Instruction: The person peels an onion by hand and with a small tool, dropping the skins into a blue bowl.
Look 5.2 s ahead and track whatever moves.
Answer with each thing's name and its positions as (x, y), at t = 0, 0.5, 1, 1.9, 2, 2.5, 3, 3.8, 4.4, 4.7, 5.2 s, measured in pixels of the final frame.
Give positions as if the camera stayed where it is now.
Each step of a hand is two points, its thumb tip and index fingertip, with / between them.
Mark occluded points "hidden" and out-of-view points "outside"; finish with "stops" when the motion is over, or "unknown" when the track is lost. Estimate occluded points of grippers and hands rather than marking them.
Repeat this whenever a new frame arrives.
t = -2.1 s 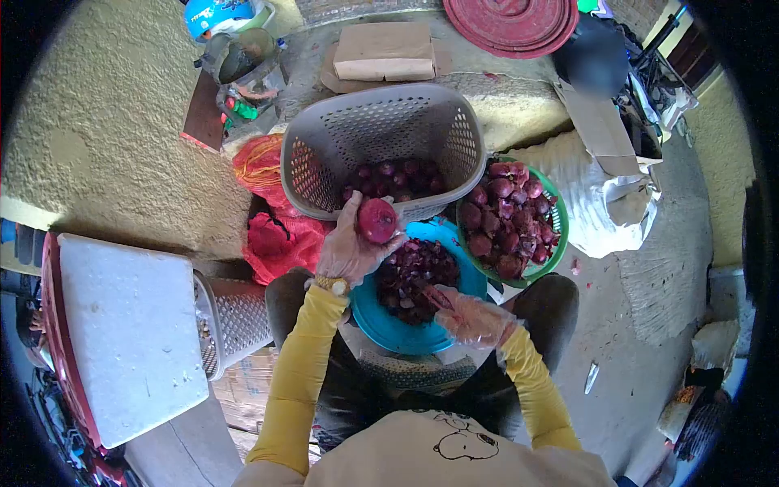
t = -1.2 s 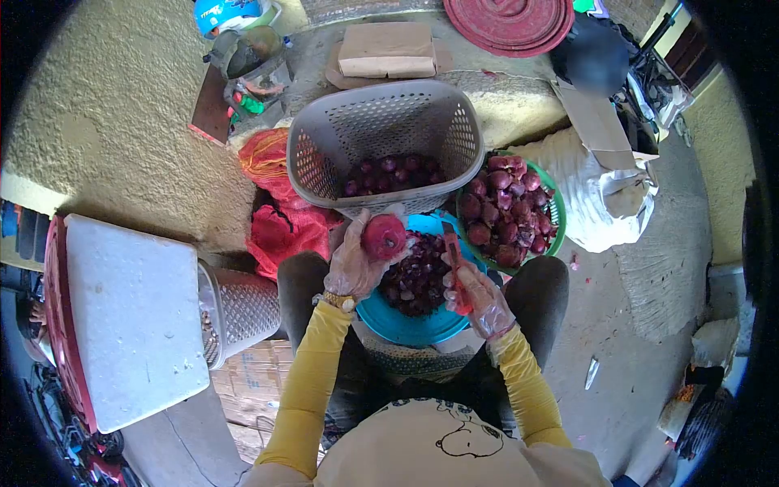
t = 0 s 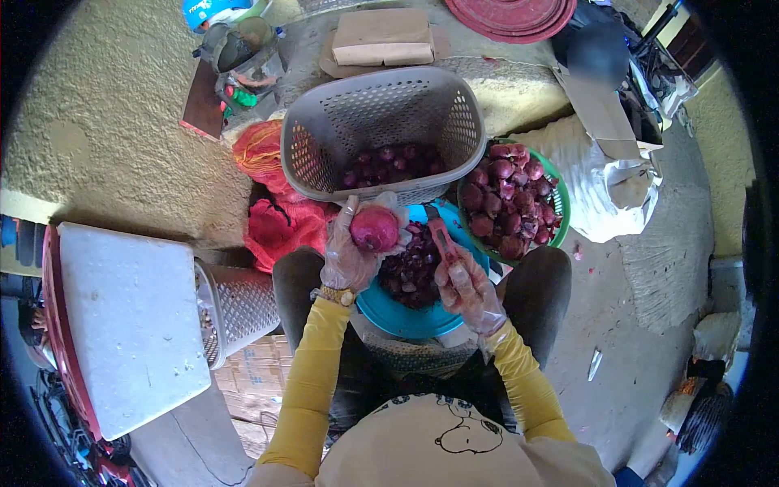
red onion: (375, 229) (376, 229) (389, 232) (396, 231) (396, 231) (393, 232) (390, 229) (394, 229) (394, 230) (396, 231) (387, 228)
red utility knife: (442, 241) (458, 253) (445, 238) (433, 223) (433, 222) (430, 225) (429, 224) (429, 223) (428, 224) (428, 224) (472, 210)
left hand: (348, 200)/(384, 200) (349, 199)/(383, 204) (359, 200)/(397, 211) (391, 216)/(397, 214) (393, 215)/(397, 213) (390, 232)/(388, 207) (396, 215)/(406, 212) (369, 210)/(393, 203) (398, 219)/(398, 211) (405, 242)/(399, 212) (395, 223)/(382, 208)
right hand: (455, 268)/(443, 244) (463, 263)/(447, 245) (422, 259)/(440, 237) (407, 257)/(439, 227) (406, 258)/(440, 228) (407, 257)/(441, 227) (405, 252)/(440, 225) (405, 250)/(441, 230) (404, 249)/(442, 228) (405, 250)/(444, 230) (486, 173)/(467, 217)

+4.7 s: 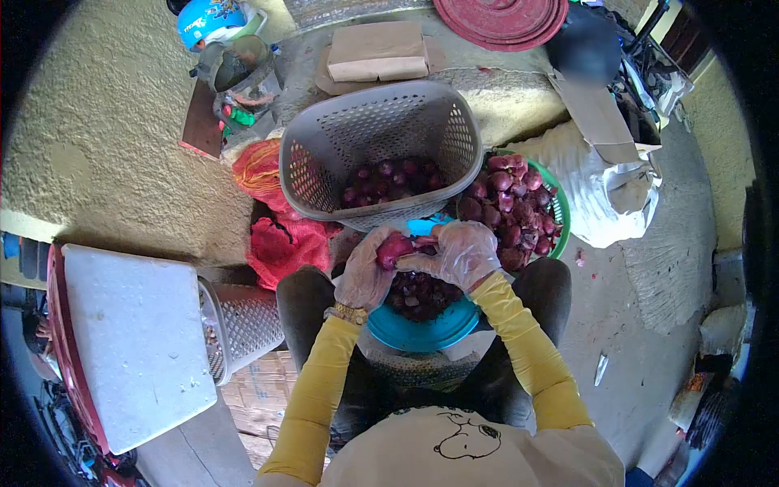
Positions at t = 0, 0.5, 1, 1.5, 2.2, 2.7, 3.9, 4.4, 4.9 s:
red utility knife: (426, 242) (469, 228) (477, 223) (499, 223) (500, 222) (499, 220) (482, 218) (437, 240) (436, 243)
left hand: (403, 261)/(397, 231) (394, 242)/(380, 227) (391, 246)/(377, 233) (384, 243)/(372, 230) (404, 258)/(376, 227) (387, 244)/(379, 226) (403, 248)/(390, 231) (408, 259)/(405, 230) (404, 259)/(406, 232)
right hand: (403, 270)/(442, 248) (481, 190)/(465, 235) (501, 181)/(478, 219) (545, 196)/(513, 208) (541, 194)/(508, 203) (537, 192)/(504, 203) (507, 178)/(473, 203) (416, 275)/(439, 239) (416, 274)/(444, 241)

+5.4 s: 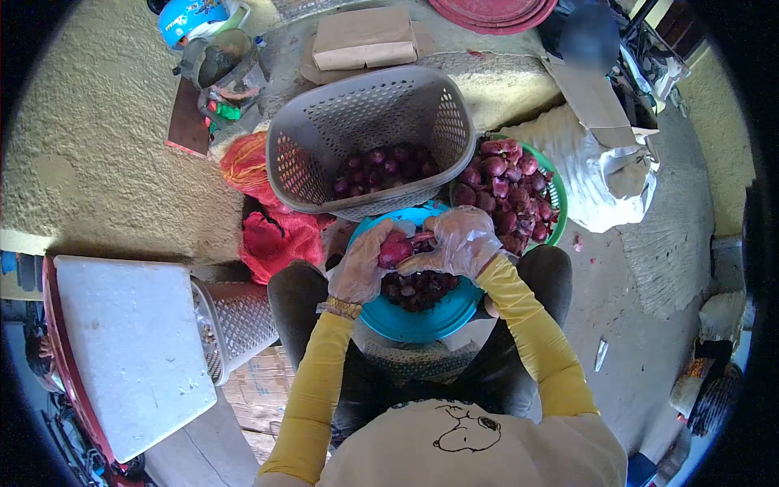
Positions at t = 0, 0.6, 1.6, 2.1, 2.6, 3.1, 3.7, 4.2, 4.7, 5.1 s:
red onion: (396, 248) (396, 250) (390, 238) (394, 241) (390, 240) stops
left hand: (399, 258)/(397, 232) (388, 254)/(393, 222) (389, 226)/(396, 213) (394, 247)/(396, 219) (391, 246)/(395, 222) (396, 241)/(394, 221) (388, 230)/(390, 219) (394, 228)/(394, 221) (360, 215)/(382, 211) (402, 242)/(385, 216)
right hand: (410, 272)/(435, 239) (407, 274)/(432, 237) (403, 257)/(436, 235) (407, 264)/(438, 228) (403, 260)/(434, 235) (400, 263)/(435, 238) (407, 263)/(434, 227) (402, 259)/(437, 231) (402, 253)/(438, 231) (407, 258)/(437, 228)

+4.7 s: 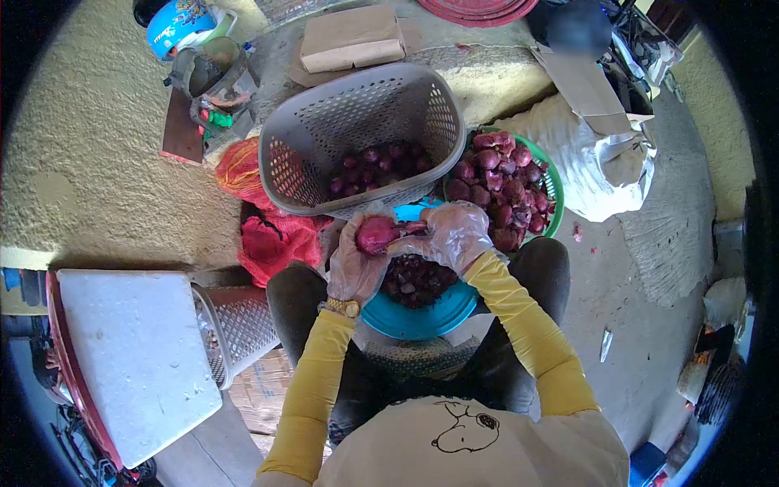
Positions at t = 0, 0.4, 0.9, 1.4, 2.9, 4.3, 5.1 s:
left hand: (351, 215)/(373, 210) (394, 240)/(376, 215) (348, 216)/(366, 209) (391, 237)/(372, 213) (368, 224)/(376, 214) (374, 228)/(385, 209) (397, 228)/(390, 217)

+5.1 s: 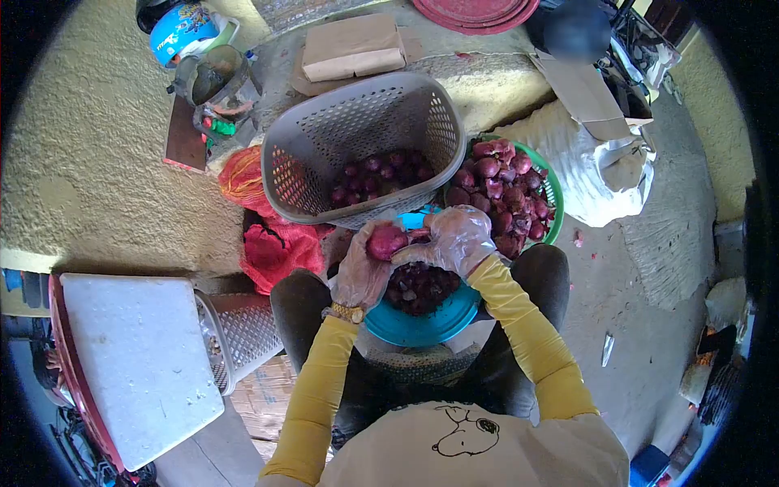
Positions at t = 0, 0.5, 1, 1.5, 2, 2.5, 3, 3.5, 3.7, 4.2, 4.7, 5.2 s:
red onion: (386, 241) (385, 247) (388, 242) (380, 250) (367, 244) (375, 240) (383, 240) stops
left hand: (398, 236)/(391, 226) (369, 228)/(385, 226) (369, 229)/(386, 219) (403, 259)/(382, 227) (345, 222)/(363, 219) (344, 219)/(375, 213) (390, 234)/(387, 220) (399, 249)/(388, 226) (360, 225)/(385, 226) (365, 224)/(382, 217) (402, 252)/(393, 227) (385, 246)/(388, 227)
right hand: (399, 263)/(431, 231) (402, 265)/(429, 233) (401, 267)/(429, 231) (398, 274)/(428, 239) (396, 259)/(421, 240) (392, 264)/(415, 238) (397, 259)/(424, 232) (398, 257)/(418, 240) (398, 255)/(413, 243) (396, 261)/(421, 235) (400, 257)/(425, 236) (396, 267)/(424, 247)

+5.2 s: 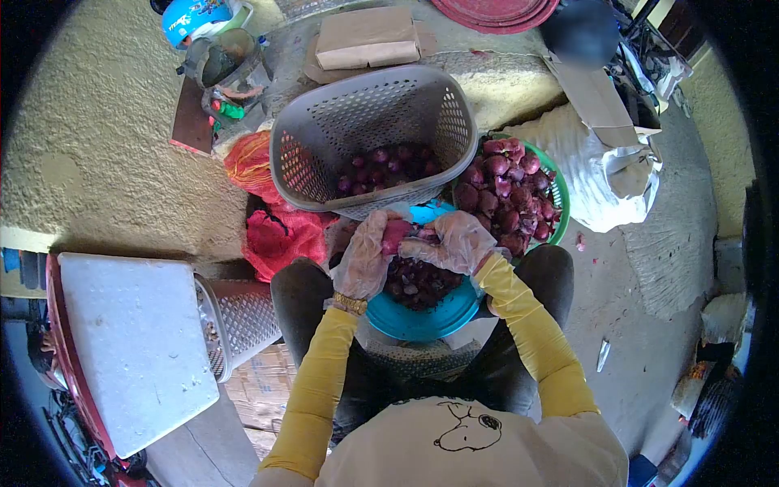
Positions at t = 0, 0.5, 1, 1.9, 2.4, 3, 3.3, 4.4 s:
red onion: (394, 235) (397, 234) (398, 232) (379, 228) (389, 236) (397, 239) (397, 244) (373, 234)
red utility knife: (427, 234) (427, 229) (425, 241) (427, 255) (434, 231) (429, 232) (427, 236) (433, 254)
left hand: (394, 237)/(398, 217) (401, 238)/(398, 216) (401, 238)/(398, 216) (390, 239)/(376, 205) (387, 234)/(388, 213) (397, 243)/(393, 218) (389, 232)/(397, 225) (370, 228)/(366, 209)
right hand: (404, 258)/(432, 240) (408, 252)/(423, 227) (409, 259)/(430, 243) (418, 288)/(439, 257) (421, 261)/(441, 226) (411, 265)/(435, 227) (410, 264)/(436, 233) (425, 278)/(443, 258)

